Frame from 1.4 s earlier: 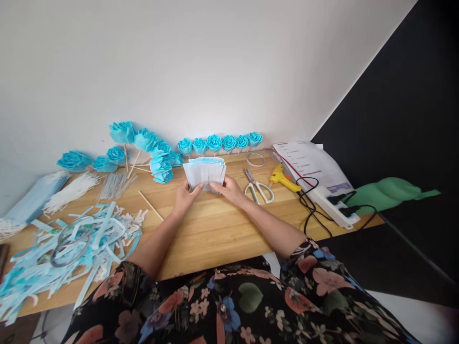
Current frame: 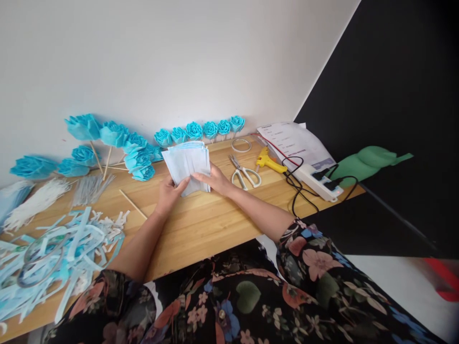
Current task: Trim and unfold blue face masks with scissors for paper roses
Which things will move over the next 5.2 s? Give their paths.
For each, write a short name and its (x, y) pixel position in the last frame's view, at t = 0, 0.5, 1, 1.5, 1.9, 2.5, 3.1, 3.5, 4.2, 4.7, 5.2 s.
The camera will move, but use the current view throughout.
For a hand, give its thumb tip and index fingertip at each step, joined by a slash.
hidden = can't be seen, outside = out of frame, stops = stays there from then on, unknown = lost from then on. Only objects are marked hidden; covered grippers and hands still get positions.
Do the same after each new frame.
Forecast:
right hand: (194, 174)/(190, 161) (191, 179)/(189, 157) (194, 173)/(190, 166) (198, 166)/(204, 158) (197, 168)/(198, 164) (197, 169)/(195, 159) (195, 171)/(192, 166) (193, 174)/(192, 172) stops

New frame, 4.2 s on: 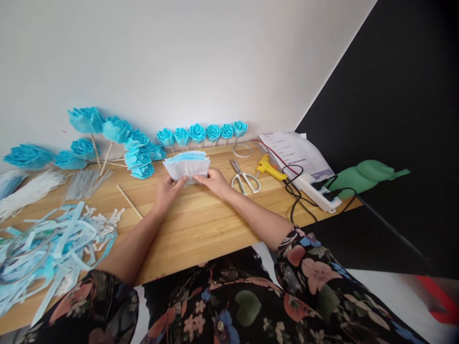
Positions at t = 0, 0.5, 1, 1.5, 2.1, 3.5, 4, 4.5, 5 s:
right hand: (193, 176)/(191, 174) (193, 177)/(192, 177) (194, 176)/(192, 174) (194, 176)/(194, 179) (196, 173)/(194, 173) (201, 167)/(201, 153) (200, 166)/(201, 168) (196, 172)/(193, 169) (194, 173)/(193, 171)

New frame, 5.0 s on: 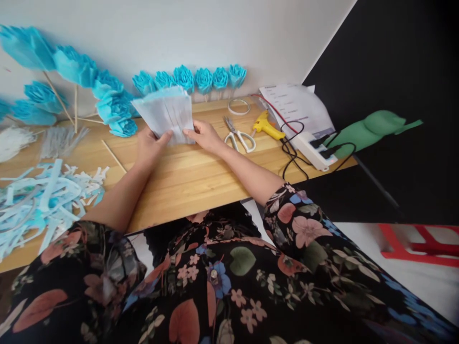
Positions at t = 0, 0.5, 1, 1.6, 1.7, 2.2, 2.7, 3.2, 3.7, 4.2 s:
stack of light blue face masks: (167, 114) (166, 111) (173, 98) (174, 103) (174, 104) (174, 107) (173, 112) (170, 114) (177, 107) (182, 121)
left hand: (171, 131)/(167, 127) (173, 130)/(169, 127) (168, 124)/(168, 132) (166, 125)/(166, 139) (166, 125)/(167, 139) (163, 125)/(167, 138) (162, 122)/(169, 130) (168, 129)/(167, 122) (147, 116)/(153, 110) (143, 114)/(155, 113)
right hand: (182, 129)/(181, 129) (182, 127)/(183, 130) (188, 117)/(185, 117) (188, 121)/(189, 124) (188, 122)/(189, 124) (188, 123)/(191, 128) (188, 123)/(191, 128) (184, 126)/(189, 131) (187, 121)/(188, 122) (190, 136)/(188, 133)

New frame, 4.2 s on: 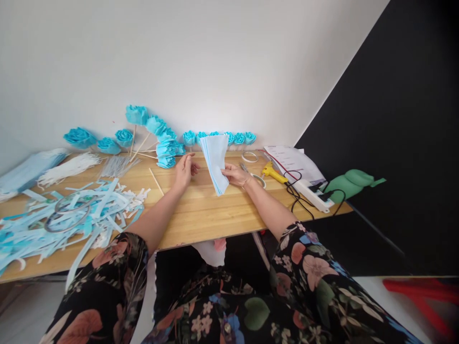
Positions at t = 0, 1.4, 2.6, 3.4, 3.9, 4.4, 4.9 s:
stack of light blue face masks: (216, 161) (218, 151) (208, 159) (206, 159) (205, 159) (208, 157) (210, 158)
left hand: (192, 154)/(195, 154) (197, 157)/(200, 160) (203, 162)/(201, 164) (211, 168)/(204, 168) (209, 165)/(205, 167) (208, 165)/(203, 167) (208, 163)/(204, 161)
right hand: (221, 172)/(217, 170) (226, 160)/(221, 160) (216, 164)/(213, 166) (213, 168)/(210, 162) (212, 168)/(211, 168) (215, 166)/(213, 164) (218, 162)/(216, 164)

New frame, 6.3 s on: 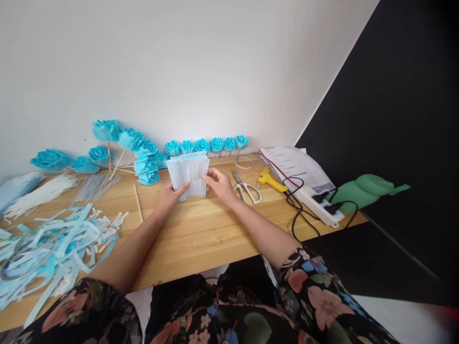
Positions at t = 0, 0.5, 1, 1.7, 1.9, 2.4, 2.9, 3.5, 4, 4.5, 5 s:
stack of light blue face masks: (189, 174) (191, 176) (192, 174) (191, 187) (191, 187) (191, 188) (195, 185) (193, 182) (193, 179) (193, 185) (192, 185)
left hand: (191, 182)/(188, 182) (190, 183)/(188, 183) (190, 184)/(187, 184) (181, 181)/(182, 169) (178, 178)/(175, 163) (182, 180)/(180, 169) (178, 177)/(171, 159) (185, 187)/(181, 178) (181, 182)/(178, 176) (179, 182)/(178, 179) (181, 184)/(179, 172)
right hand: (202, 177)/(203, 176) (197, 184)/(196, 179) (200, 180)/(198, 175) (209, 173)/(206, 165) (209, 172)/(205, 166) (205, 182)/(210, 155) (205, 177)/(204, 165) (207, 180)/(207, 160) (207, 176)/(205, 167) (207, 180)/(204, 174) (207, 182)/(204, 175)

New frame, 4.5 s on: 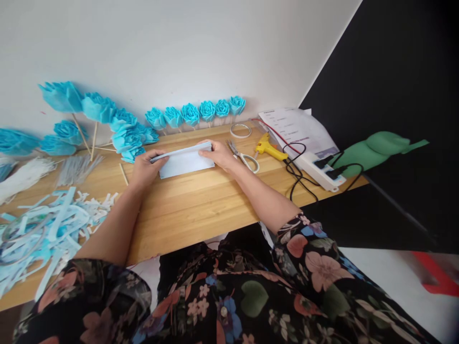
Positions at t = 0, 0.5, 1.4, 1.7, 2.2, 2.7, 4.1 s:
stack of light blue face masks: (184, 160) (183, 160) (181, 152) (184, 159) (157, 139) (170, 146) (177, 146)
left hand: (168, 157)/(166, 154) (171, 159)/(167, 146) (165, 153)/(163, 140) (172, 160)/(172, 143) (163, 147)/(159, 144) unknown
right hand: (199, 152)/(195, 146) (199, 155)/(195, 147) (199, 149)/(194, 136) (201, 153)/(192, 140) (182, 159)/(185, 124) (187, 156)/(181, 150) (197, 140)/(189, 151)

